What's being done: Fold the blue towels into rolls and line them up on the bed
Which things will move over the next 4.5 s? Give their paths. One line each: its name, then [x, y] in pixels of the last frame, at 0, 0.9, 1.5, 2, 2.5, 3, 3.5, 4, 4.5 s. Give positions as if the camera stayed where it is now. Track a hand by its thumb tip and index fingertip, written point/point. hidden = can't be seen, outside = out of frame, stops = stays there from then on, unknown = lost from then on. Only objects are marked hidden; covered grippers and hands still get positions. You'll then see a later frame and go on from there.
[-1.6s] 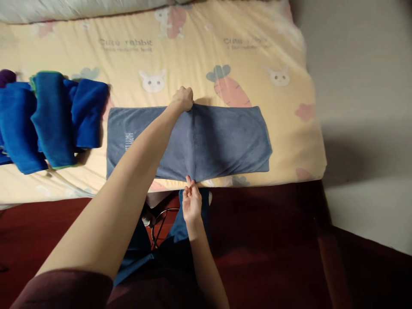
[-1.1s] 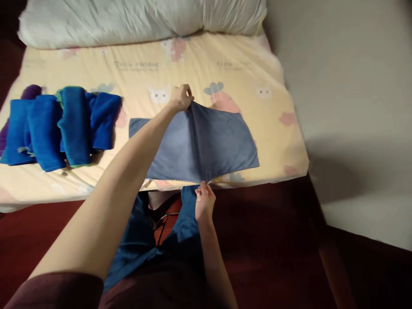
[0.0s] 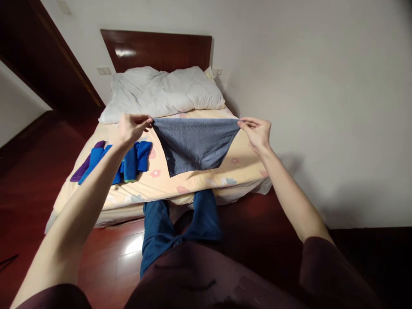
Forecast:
grey-blue towel: [195, 144] [186, 159] [182, 152] [184, 166] [184, 171] stops
left hand: [155, 119]/[152, 121] [153, 133]/[152, 134] [156, 171]/[160, 170] [164, 184]/[163, 182] [161, 192]/[160, 191] [166, 174]/[163, 179] [166, 154]/[165, 155] stops
right hand: [236, 122]/[240, 121] [212, 131]/[218, 130] [211, 162]/[209, 162] [205, 179]/[207, 177] [208, 188]/[209, 185] [201, 169]/[205, 172] [198, 154]/[199, 154] [196, 152]/[199, 152] unknown

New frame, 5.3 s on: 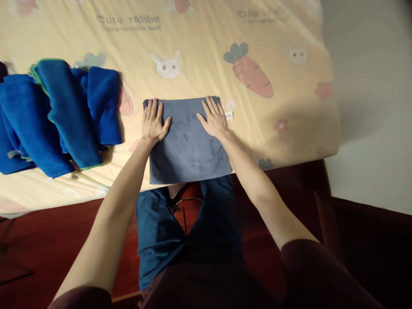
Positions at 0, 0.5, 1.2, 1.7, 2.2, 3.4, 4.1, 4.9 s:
left hand: [171, 119]/[163, 103] [174, 148]/[170, 130] [161, 192]/[163, 175] [156, 183]/[163, 175] [157, 182]/[160, 177] [150, 171]/[150, 172] [151, 169]/[150, 171] [165, 184]/[166, 170]
right hand: [198, 116]/[201, 100] [203, 136]/[206, 118] [221, 174]/[220, 158] [228, 174]/[222, 165] [230, 172]/[218, 165] [226, 161]/[236, 168] [223, 154]/[227, 157] [224, 172]/[222, 161]

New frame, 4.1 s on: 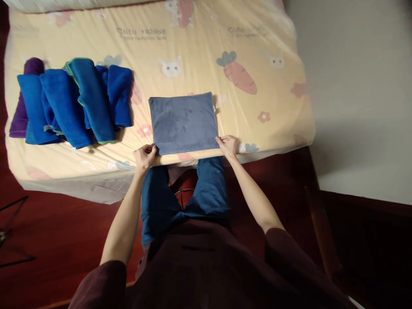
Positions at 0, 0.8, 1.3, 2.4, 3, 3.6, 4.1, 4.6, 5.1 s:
grey-blue towel: [184, 124] [183, 123] [183, 122] [184, 130] [184, 131] [184, 130] [183, 130] [184, 131] [186, 139]
left hand: [155, 146]/[154, 149] [167, 157]/[168, 145] [159, 152]/[167, 141] [154, 153]/[153, 157] [155, 151]/[152, 156] [157, 148]/[153, 152] [163, 157]/[165, 144] [158, 153]/[165, 144] [154, 163]/[163, 153]
right hand: [216, 137]/[219, 141] [215, 148]/[214, 139] [217, 145]/[208, 138] [217, 141]/[217, 146] [216, 139]/[219, 148] [213, 139]/[221, 146] [214, 150]/[209, 139] [219, 146]/[208, 138] [221, 154]/[211, 145]

